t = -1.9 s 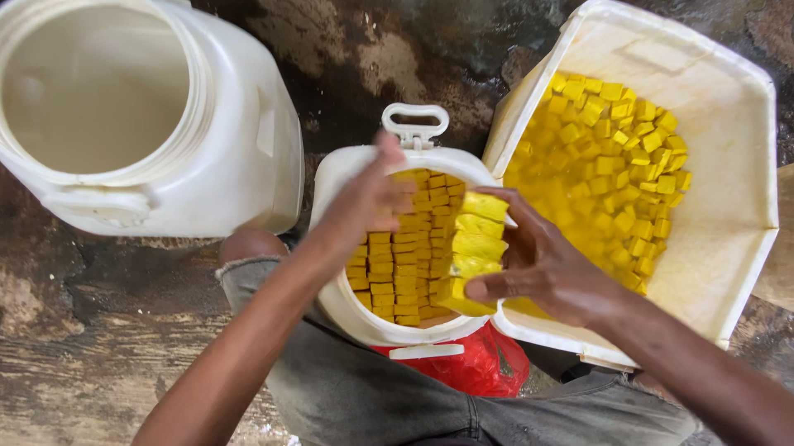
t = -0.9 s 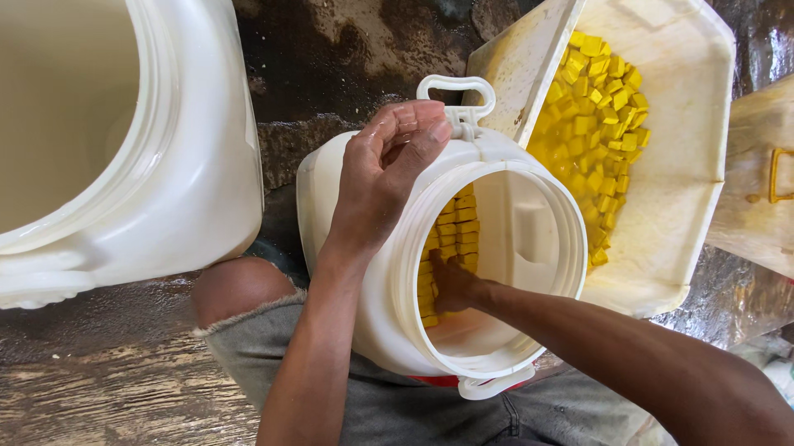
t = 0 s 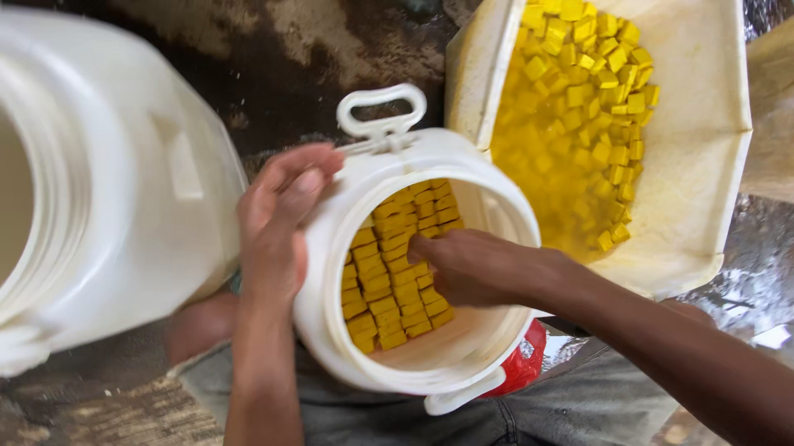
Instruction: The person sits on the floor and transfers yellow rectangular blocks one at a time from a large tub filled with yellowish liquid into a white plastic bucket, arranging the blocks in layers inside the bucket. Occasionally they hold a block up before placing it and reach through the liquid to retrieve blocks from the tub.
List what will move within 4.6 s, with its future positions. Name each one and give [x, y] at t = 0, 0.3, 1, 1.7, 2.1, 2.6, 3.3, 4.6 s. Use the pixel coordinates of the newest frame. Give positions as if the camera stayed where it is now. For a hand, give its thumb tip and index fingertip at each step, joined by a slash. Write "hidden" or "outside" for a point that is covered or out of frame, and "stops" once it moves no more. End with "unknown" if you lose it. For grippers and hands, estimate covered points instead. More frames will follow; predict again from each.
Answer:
stack of yellow blocks: hidden hidden hidden hidden hidden [468, 108] [442, 116] [470, 96]
left hand: [312, 178]/[322, 152] [339, 128]/[326, 119] [472, 68]/[442, 79] [478, 68]/[450, 83] stops
right hand: [448, 276]/[420, 259] [594, 198]/[588, 186] [464, 125]/[466, 109] [451, 119]/[445, 94] [459, 115]/[453, 90] [459, 119]/[474, 94] [450, 133]/[435, 117] [456, 103]/[487, 76]

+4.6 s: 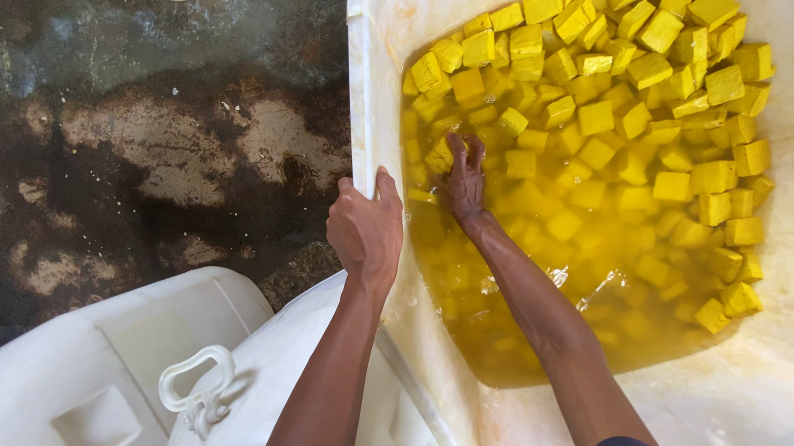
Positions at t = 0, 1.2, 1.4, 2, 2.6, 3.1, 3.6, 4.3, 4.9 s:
stack of yellow blocks: [440, 156] [479, 224] [523, 269] outside outside outside outside outside [374, 316]
left hand: [383, 172]/[363, 192] [406, 173]/[343, 158] [462, 199]/[422, 179] [420, 439]/[484, 404] outside outside outside outside [146, 395]/[168, 363]
right hand: [430, 166]/[451, 126] [457, 248]/[491, 193] [482, 301]/[545, 227] outside outside outside outside outside [382, 354]/[368, 291]

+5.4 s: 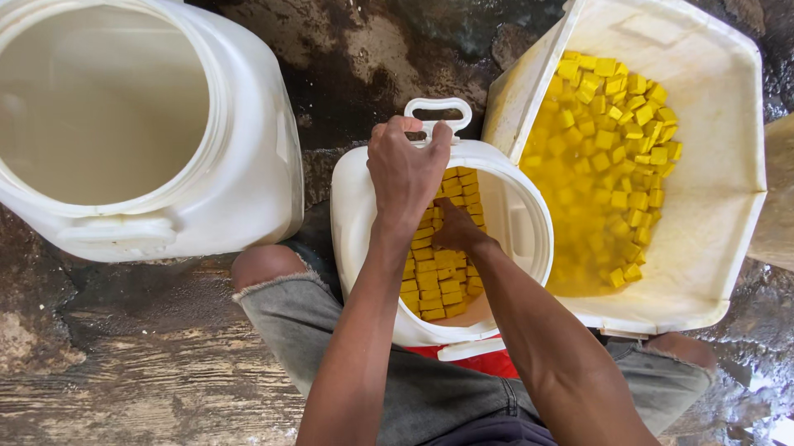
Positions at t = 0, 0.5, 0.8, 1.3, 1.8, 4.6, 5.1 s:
stack of yellow blocks: hidden hidden hidden hidden hidden [543, 156] [521, 158]
left hand: [441, 128]/[415, 128] [438, 132]/[416, 130] [435, 131]/[414, 131] [432, 131]/[413, 131] [406, 148]/[393, 148] unknown
right hand: [430, 244]/[432, 200] [440, 238]/[445, 236] [434, 224]/[440, 219] [426, 212]/[444, 211] [398, 235]/[397, 222] [531, 158]/[557, 151] [509, 169]/[528, 148]

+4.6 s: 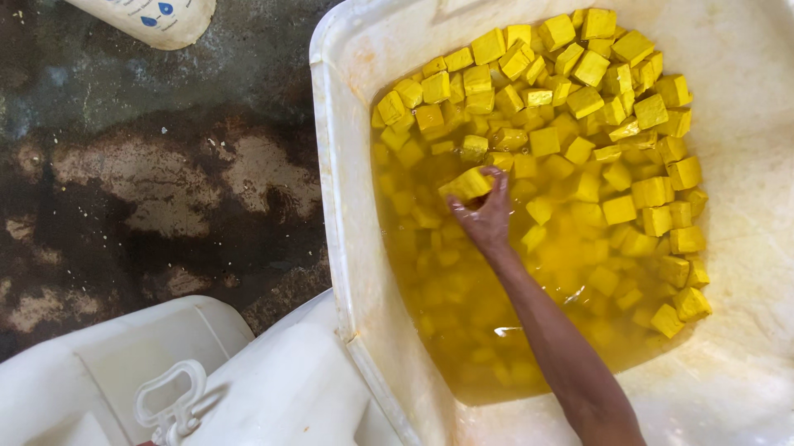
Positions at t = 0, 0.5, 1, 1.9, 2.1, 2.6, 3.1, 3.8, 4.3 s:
stack of yellow blocks: [468, 186] [455, 188] [456, 188] outside outside [294, 340] [313, 325] hidden hidden
right hand: [453, 197]/[483, 169] [448, 207]/[453, 176] [436, 199]/[478, 170] outside outside/[267, 412] [290, 346]/[271, 305] [296, 344]/[294, 293] [309, 330]/[312, 306] [324, 350]/[334, 331]

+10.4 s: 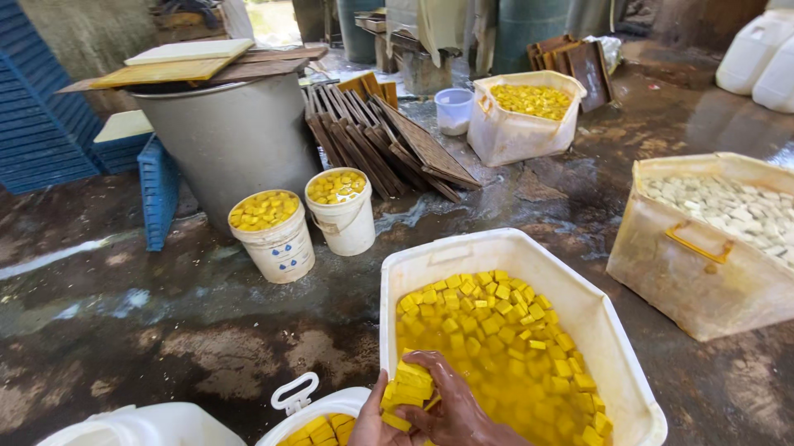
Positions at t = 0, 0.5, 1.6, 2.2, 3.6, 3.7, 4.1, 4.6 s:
stack of yellow blocks: [408, 393] [401, 378] [380, 394] [377, 396] outside outside outside outside
left hand: [382, 373]/[418, 375] [372, 364]/[399, 359] [344, 385]/[381, 371] [345, 384]/[376, 368] [237, 400]/[250, 394] [244, 406]/[254, 402] [237, 408]/[245, 405] [230, 415]/[240, 408]
right hand: [404, 412]/[406, 359] [397, 411]/[396, 348] [375, 427]/[364, 367] [381, 434]/[358, 380] outside outside outside outside

